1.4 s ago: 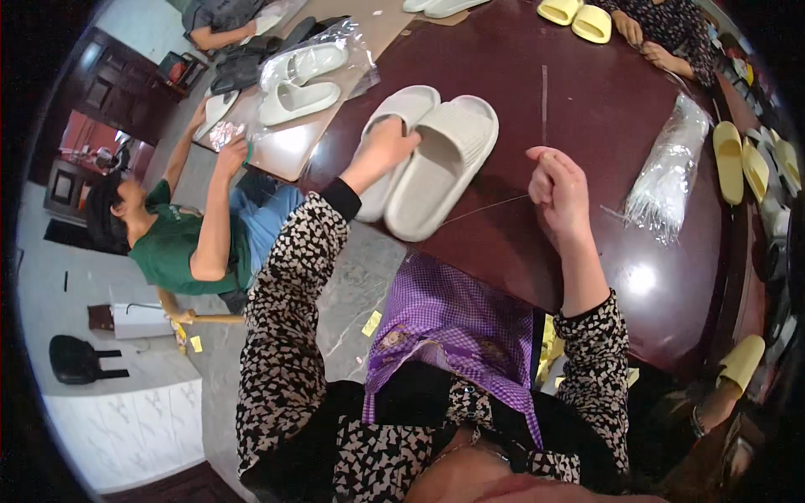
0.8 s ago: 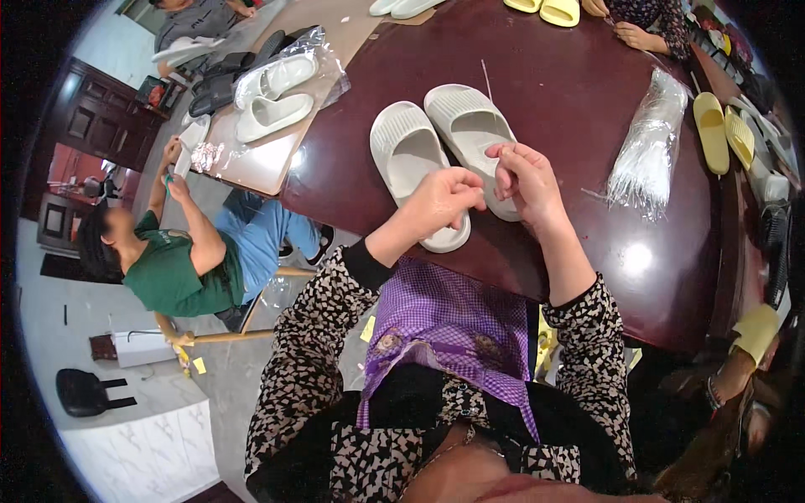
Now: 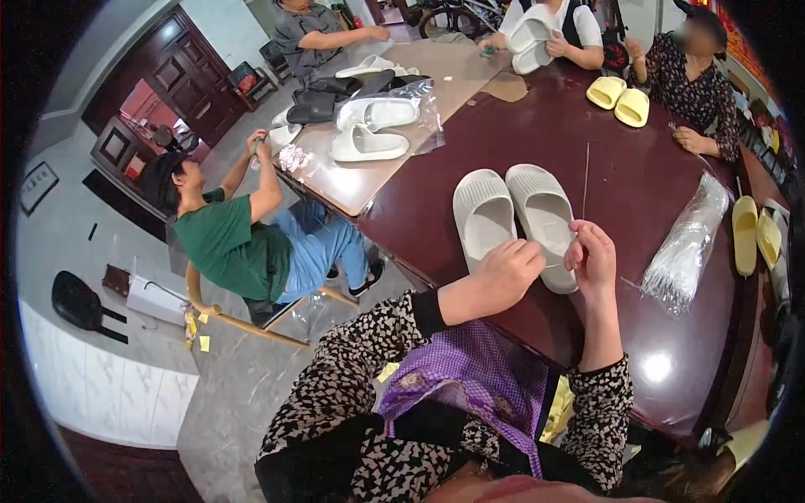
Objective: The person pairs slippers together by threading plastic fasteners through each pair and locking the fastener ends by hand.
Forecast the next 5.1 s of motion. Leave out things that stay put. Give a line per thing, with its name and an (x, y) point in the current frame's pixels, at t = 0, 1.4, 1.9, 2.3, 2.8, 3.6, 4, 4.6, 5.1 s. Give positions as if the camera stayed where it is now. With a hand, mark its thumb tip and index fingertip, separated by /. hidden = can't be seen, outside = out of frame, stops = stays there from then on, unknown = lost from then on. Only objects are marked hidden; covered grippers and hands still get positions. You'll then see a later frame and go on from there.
light grey ribbed slipper: (485, 224) (485, 224) (484, 225) (484, 226) (481, 225) (502, 249) stops
thin plastic fastener: (576, 239) (543, 221) (545, 205) (537, 213) (522, 204) (529, 182) (556, 193) (548, 185) (545, 185)
left hand: (530, 274)/(535, 267) (524, 242)/(522, 242) (514, 223)/(511, 225) (512, 226)/(512, 226) (511, 227)/(513, 222) (507, 191)/(508, 179) (550, 195)/(553, 195) (540, 184)/(544, 184) (541, 185)/(543, 184)
right hand: (584, 225)/(571, 227) (551, 213)/(552, 214) (563, 193)/(569, 202) (559, 166)/(568, 172) (510, 154)/(510, 154) (542, 162)/(541, 163) (568, 186)/(565, 187) (555, 191)/(553, 188) (553, 193)/(552, 188)

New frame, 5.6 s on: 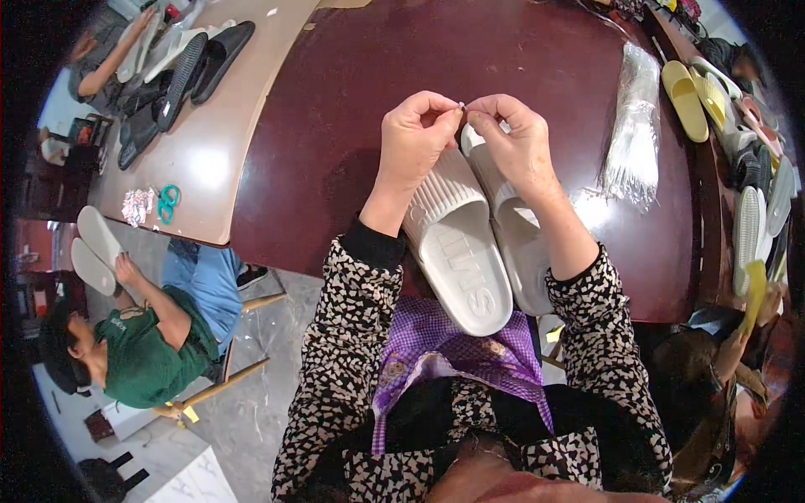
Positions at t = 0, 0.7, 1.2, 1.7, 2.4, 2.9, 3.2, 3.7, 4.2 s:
light grey ribbed slipper: (458, 245) (458, 245) (458, 245) (456, 231) (709, 148) hidden hidden hidden hidden
light grey ribbed slipper: (516, 229) (516, 229) (516, 229) (531, 208) (732, 189) hidden hidden hidden hidden
thin plastic fastener: hidden hidden hidden hidden hidden hidden hidden (590, 251) (580, 301)
left hand: (458, 112)/(460, 109) (460, 117)/(466, 115) (458, 117)/(463, 116) (414, 93)/(414, 84) (385, 88)/(387, 82) (382, 85)/(383, 82) (398, 105)/(398, 99) (490, 147)/(492, 143) (545, 277)/(548, 276)
right hand: (478, 115)/(474, 108) (479, 115)/(482, 105) (477, 110)/(479, 98) (496, 222)/(510, 210) (741, 145)/(737, 142) (647, 176)/(652, 168) (629, 191)/(632, 186) (580, 271)/(577, 263) (578, 306)/(582, 302)

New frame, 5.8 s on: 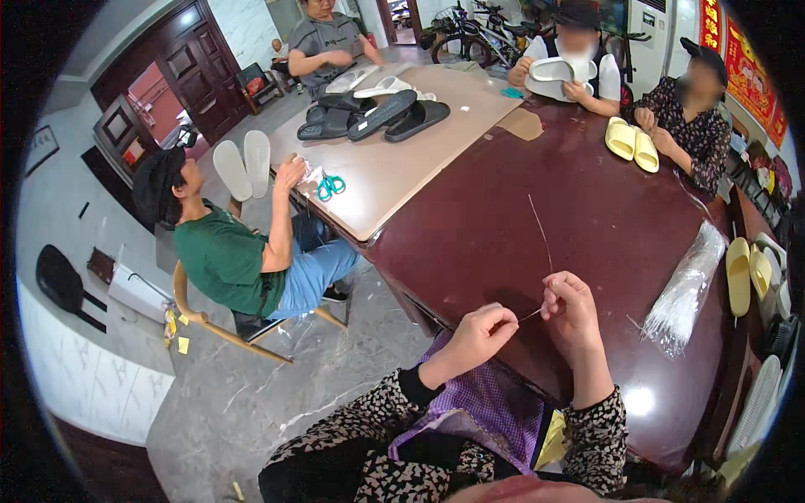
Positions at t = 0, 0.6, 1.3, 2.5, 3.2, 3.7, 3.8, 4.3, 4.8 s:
off-white ribbed slipper: hidden hidden (243, 159) (243, 159) (440, 187) (501, 250) (514, 260) (517, 267) (517, 267)
off-white ribbed slipper: hidden hidden (261, 168) (261, 168) (438, 229) (541, 277) (556, 283) (564, 290) (564, 290)
thin plastic fastener: (545, 299) (525, 308) (532, 300) (554, 295) (562, 285) (572, 276) (569, 268) (572, 279) (572, 291)
left hand: (513, 325)/(513, 324) (496, 307)/(493, 306) (469, 296)/(466, 295) (388, 243)/(387, 224) (442, 203)/(440, 194) (526, 246)/(515, 246) (536, 254)/(528, 259) (550, 297)/(552, 298) (541, 306)/(542, 300)
right hand: (553, 279)/(547, 283) (539, 286)/(536, 290) (553, 278)/(549, 281) (568, 269)/(562, 269) (573, 265)/(566, 266) (580, 265)/(573, 265) (578, 262)/(570, 262) (580, 268)/(572, 266) (587, 272)/(578, 274)

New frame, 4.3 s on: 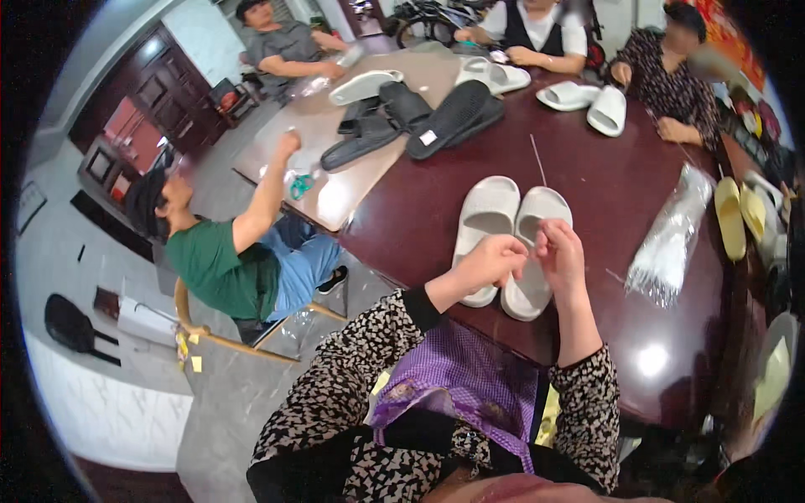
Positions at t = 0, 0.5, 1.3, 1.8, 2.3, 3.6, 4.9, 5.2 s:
thin plastic fastener: (543, 236) (541, 248) (532, 288) (532, 278) (530, 275) (564, 224) (506, 187) (509, 190)
left hand: (521, 257)/(525, 258) (508, 266)/(508, 260) (502, 303)/(504, 297) (501, 293)/(501, 289) (496, 290)/(496, 286) (506, 236)/(506, 236) stops
right hand: (550, 224)/(542, 224) (556, 227)/(547, 230) (552, 277)/(545, 280) (556, 266)/(550, 270) (553, 263)/(547, 266) (581, 213)/(582, 225) (508, 179)/(503, 175) (514, 181)/(511, 180)

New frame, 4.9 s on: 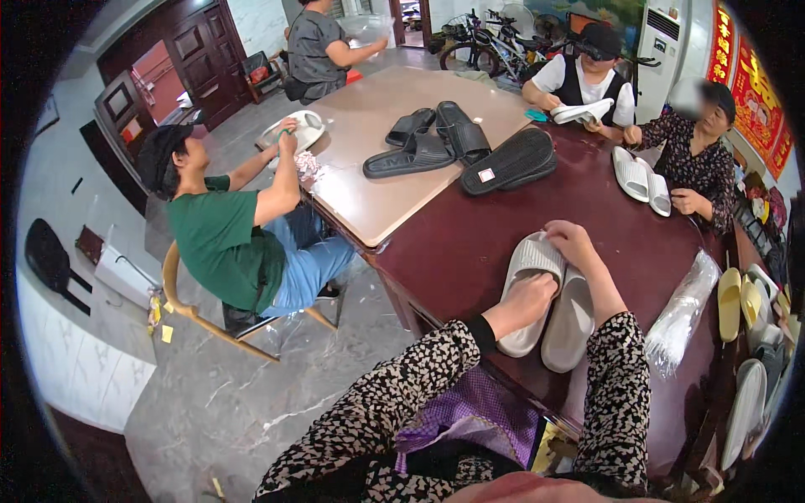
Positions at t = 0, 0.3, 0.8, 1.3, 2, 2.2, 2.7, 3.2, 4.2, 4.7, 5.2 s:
off-white ribbed slipper: (528, 287) (528, 287) (529, 288) (551, 313) (551, 313) (551, 313) (551, 313) (551, 313) (551, 313) (551, 313) (543, 302)
off-white ribbed slipper: (570, 314) (570, 314) (570, 314) (570, 314) (570, 314) (570, 314) (570, 314) (570, 314) (570, 314) (570, 314) (582, 332)
thin plastic fastener: (553, 245) (555, 248) (574, 251) (602, 263) (608, 273) (608, 276) (604, 279) (602, 281) (605, 279) (595, 278) hidden
left hand: (547, 294)/(550, 294) (547, 294)/(550, 293) (549, 292)/(554, 288) (589, 276)/(593, 271) (596, 271)/(597, 272) (599, 273)/(599, 275) (596, 273)/(599, 275) (594, 276)/(597, 279) (594, 273)/(598, 274) (507, 242)/(509, 237) (515, 248)/(519, 244)
right hand: (554, 237)/(551, 232) (559, 240)/(556, 237) (584, 244)/(584, 243) (606, 261)/(605, 258) (611, 279)/(611, 276) (606, 286)/(606, 282) (605, 286)/(605, 280) (602, 287)/(603, 282) (607, 286)/(607, 281) (580, 342)/(581, 336) (568, 302)/(581, 310)

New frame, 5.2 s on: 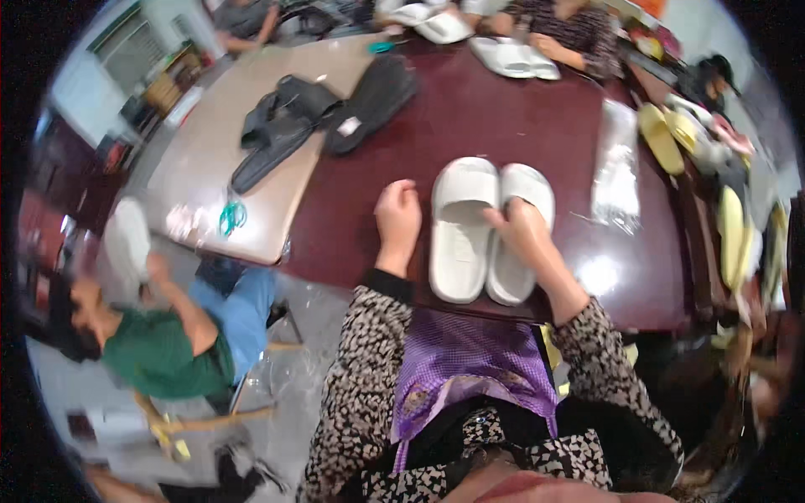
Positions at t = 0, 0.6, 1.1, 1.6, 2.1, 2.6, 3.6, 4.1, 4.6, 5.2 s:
off-white ribbed slipper: (462, 229) (632, 171) hidden hidden hidden hidden hidden hidden hidden hidden
off-white ribbed slipper: (519, 234) (640, 196) hidden hidden hidden hidden hidden hidden hidden hidden
thin plastic fastener: hidden hidden hidden hidden hidden hidden (595, 232) (582, 235) (564, 257) (503, 237)
left hand: (406, 189)/(408, 183) (392, 195)/(394, 188) (392, 192)/(394, 186) (393, 190)/(396, 185) (399, 198)/(400, 192) (528, 241)/(531, 231) (583, 238)/(586, 240) (560, 227)/(562, 231) (530, 278)/(532, 279) (449, 290)/(450, 287)
right hand: (489, 213)/(506, 213) (645, 170)/(647, 170) (665, 187)/(665, 181) (602, 213)/(609, 209) (609, 256)/(609, 249) (607, 282)/(607, 277) (608, 212)/(608, 195) (612, 194)/(608, 176) (607, 183)/(606, 167) (613, 181)/(614, 167)

